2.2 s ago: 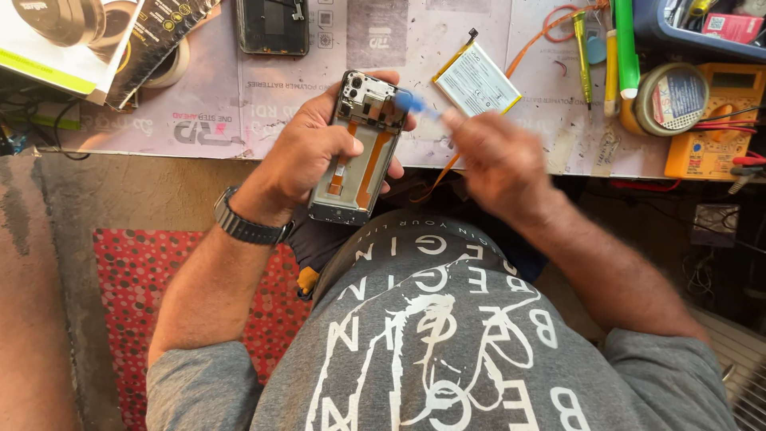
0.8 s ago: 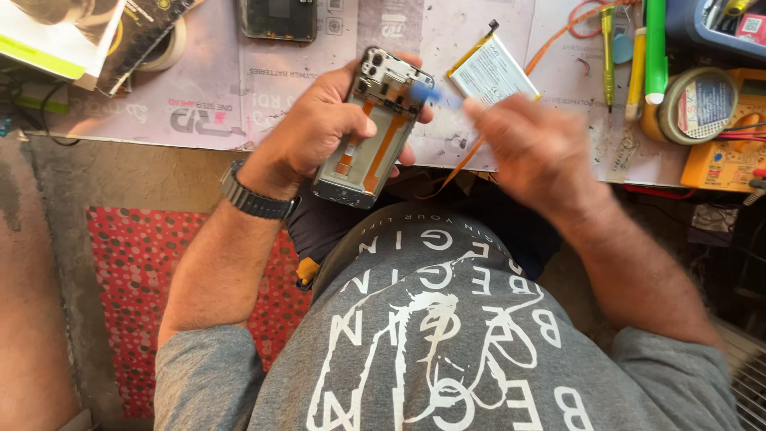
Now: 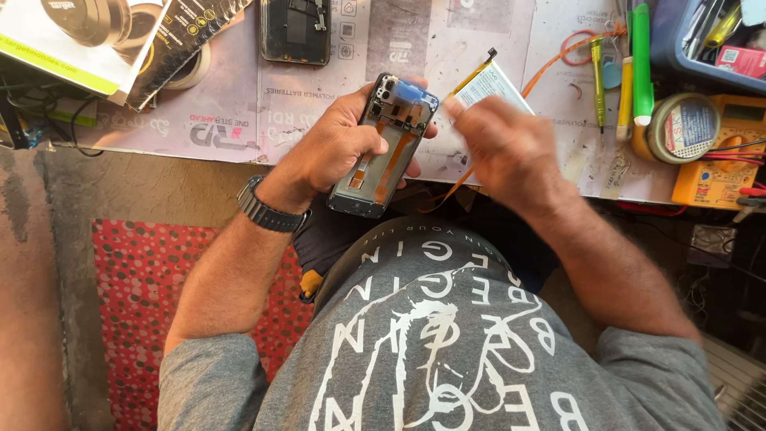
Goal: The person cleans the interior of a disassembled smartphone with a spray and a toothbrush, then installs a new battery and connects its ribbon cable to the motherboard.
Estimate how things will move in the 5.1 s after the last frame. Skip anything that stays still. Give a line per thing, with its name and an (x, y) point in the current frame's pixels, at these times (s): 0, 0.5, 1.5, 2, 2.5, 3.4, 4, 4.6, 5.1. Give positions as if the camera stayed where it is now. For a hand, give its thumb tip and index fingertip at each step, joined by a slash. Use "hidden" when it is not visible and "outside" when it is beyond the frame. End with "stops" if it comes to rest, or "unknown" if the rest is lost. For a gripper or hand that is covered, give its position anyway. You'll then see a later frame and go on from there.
blue toothbrush: (440, 104) (428, 99) (419, 121) (422, 120) (444, 112) (424, 120) (423, 124) (435, 130) (441, 126)
right hand: (458, 129)/(445, 107) (451, 126)/(441, 99) (450, 139)/(423, 113) (440, 139)/(426, 114) (452, 134)/(440, 107) (439, 136)/(422, 113) (448, 139)/(432, 118) (467, 152)/(450, 131) (471, 136)/(458, 115)

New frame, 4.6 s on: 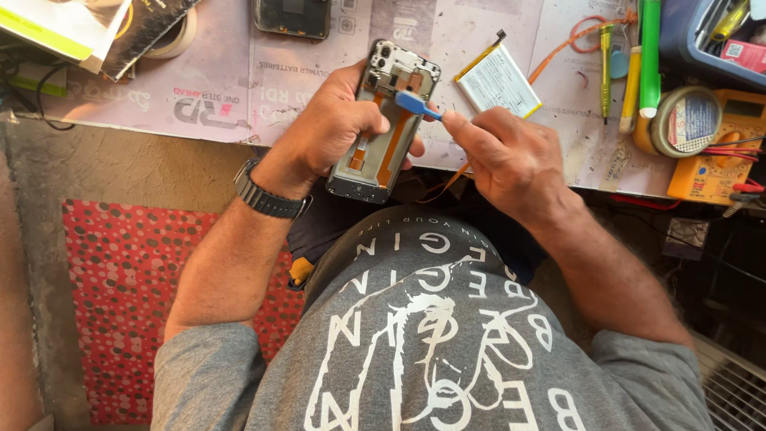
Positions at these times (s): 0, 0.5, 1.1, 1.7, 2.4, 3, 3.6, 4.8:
disassembled smartphone: (383, 122) (387, 125) (386, 123) (384, 122) (389, 122) (384, 115) (374, 107) (377, 49)
blue toothbrush: (439, 116) (446, 112) (456, 81) (470, 99) (469, 111) (416, 183) (449, 166) (422, 159)
left hand: (376, 127)/(421, 83) (378, 129)/(427, 80) (377, 129)/(425, 82) (376, 129)/(424, 74) (378, 117)/(416, 81) (376, 102)/(418, 77) (367, 85)/(396, 49) (370, 45)/outside
right hand: (471, 140)/(455, 117) (475, 123)/(465, 100) (475, 108)/(469, 83) (490, 115)/(484, 90) (476, 129)/(470, 108) (435, 199)/(418, 184) (457, 184)/(450, 168) (453, 171)/(452, 146)

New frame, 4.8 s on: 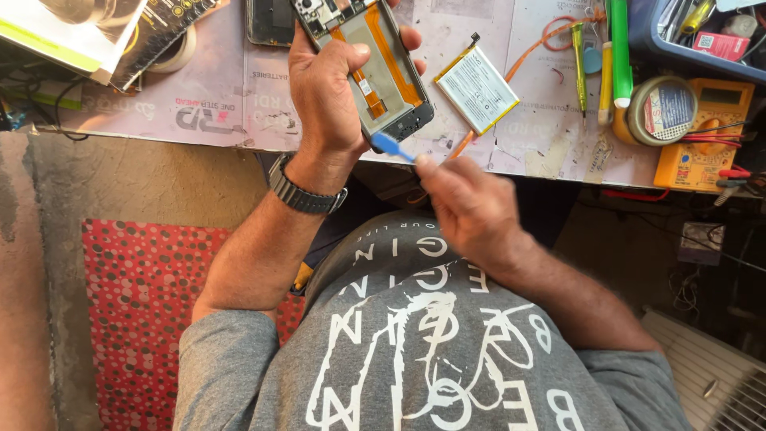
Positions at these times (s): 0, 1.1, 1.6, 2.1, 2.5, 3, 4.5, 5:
disassembled smartphone: (364, 57) (369, 153) (370, 148) (371, 143) (375, 142) stops
blue toothbrush: (412, 159) (439, 137) (428, 144) (448, 140) (445, 144) (427, 136) (432, 110) (429, 104)
left hand: (357, 54)/outside (363, 158)/(408, 122) (363, 151)/(408, 120) (364, 147)/(410, 114) (366, 145)/(409, 116) (371, 151)/(414, 118) stops
right hand: (443, 171)/(439, 145) (459, 150)/(447, 134) (457, 150)/(446, 130) (470, 149)/(463, 129) (465, 158)/(453, 137) (455, 143)/(442, 123) (445, 131)/(438, 103) (436, 131)/(428, 102)

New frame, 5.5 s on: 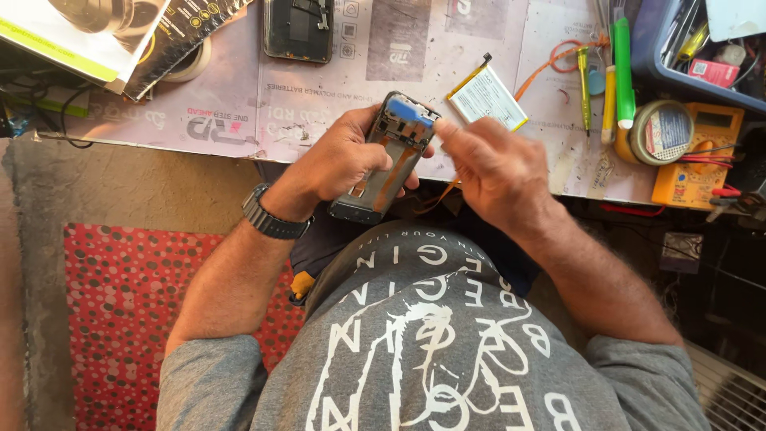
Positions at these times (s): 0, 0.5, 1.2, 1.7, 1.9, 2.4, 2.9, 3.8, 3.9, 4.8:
disassembled smartphone: (383, 158) (382, 155) (381, 150) (376, 151) (375, 151) (370, 149) (363, 148) (366, 131) (363, 129) (371, 103)
blue toothbrush: (432, 123) (427, 105) (433, 137) (442, 124) (436, 138) (536, 68) (536, 80) stops
left hand: (379, 162)/(419, 123) (376, 160)/(420, 121) (371, 154)/(412, 120) (369, 152)/(408, 115) (367, 151)/(406, 112) (361, 154)/(405, 112) (356, 127)/(401, 109) (334, 74)/(400, 83) (330, 69)/(397, 79) (320, 53)/(390, 45)
right hand: (450, 141)/(443, 115) (448, 135)/(445, 109) (455, 149)/(450, 128) (457, 149)/(447, 131) (460, 152)/(452, 134) (544, 93)/(556, 60) (487, 92)/(496, 80) (491, 96)/(507, 88) (492, 93)/(508, 85) (386, 186)/(426, 121)

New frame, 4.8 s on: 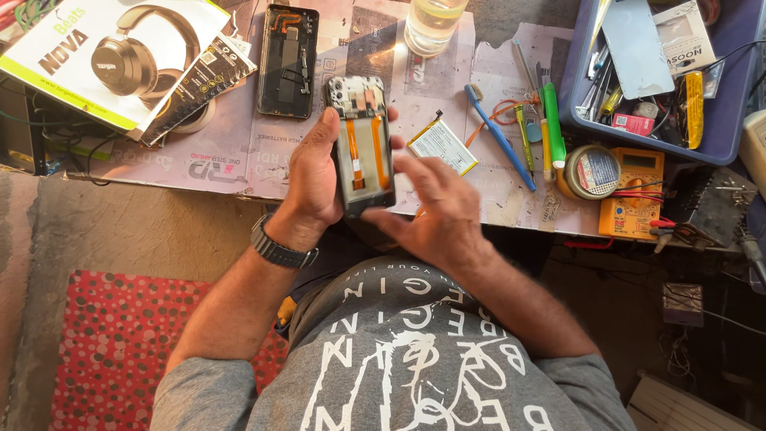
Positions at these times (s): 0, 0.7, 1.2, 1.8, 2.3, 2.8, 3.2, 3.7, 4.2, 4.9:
disassembled smartphone: (361, 146) (356, 135) (370, 130) (376, 132) (386, 126) (389, 127) (391, 127) (391, 127) (392, 125) (388, 135)
left hand: (322, 110)/(375, 105) (304, 120)/(362, 83) (352, 141)/(362, 80) (360, 137)/(353, 84) (369, 135)/(336, 89) (370, 138)/(346, 87) (370, 138)/(345, 88) (368, 139)/(344, 94) (374, 141)/(349, 90) (368, 143)/(354, 109)
right hand: (374, 211)/(403, 158) (367, 216)/(378, 151) (384, 214)/(391, 144) (388, 210)/(387, 151) (445, 190)/(392, 149) (460, 185)/(390, 152) (465, 177)/(393, 149) (466, 171)/(396, 145) (468, 164)/(400, 145) (449, 158)/(393, 152)

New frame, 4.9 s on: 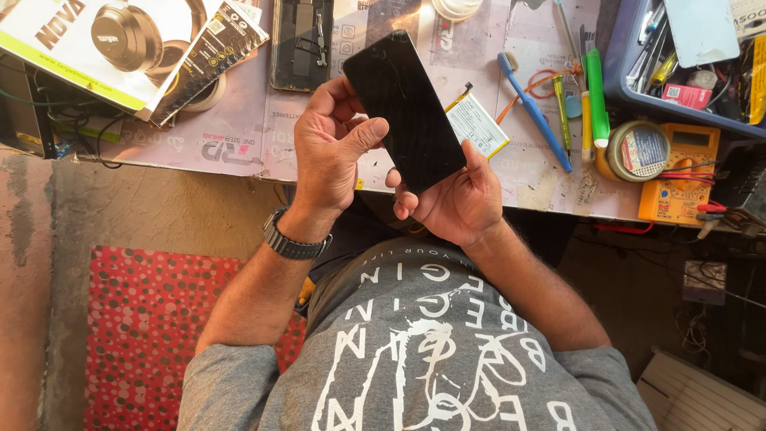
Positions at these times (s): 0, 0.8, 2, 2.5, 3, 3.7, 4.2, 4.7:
disassembled smartphone: (405, 113) (383, 118) (360, 128) (376, 132) (381, 139) (375, 130) (375, 129) (383, 128)
silver phone battery with yellow edges: hidden hidden (480, 98) (449, 142) (437, 154) (416, 168) (418, 170) (432, 162)
left hand: (383, 123)/(367, 83) (366, 129)/(356, 76) (344, 122)/(375, 90) (365, 132)/(388, 105) (371, 138)/(389, 116) (369, 132)/(365, 99) (369, 133)/(329, 89) (383, 146)/(387, 131)
right hand: (471, 139)/(409, 132) (407, 188)/(413, 128) (487, 118)/(494, 111) (468, 141)/(455, 129) (439, 165)/(449, 146) (420, 184)/(425, 169) (421, 188)/(429, 171) (438, 175)/(443, 157)

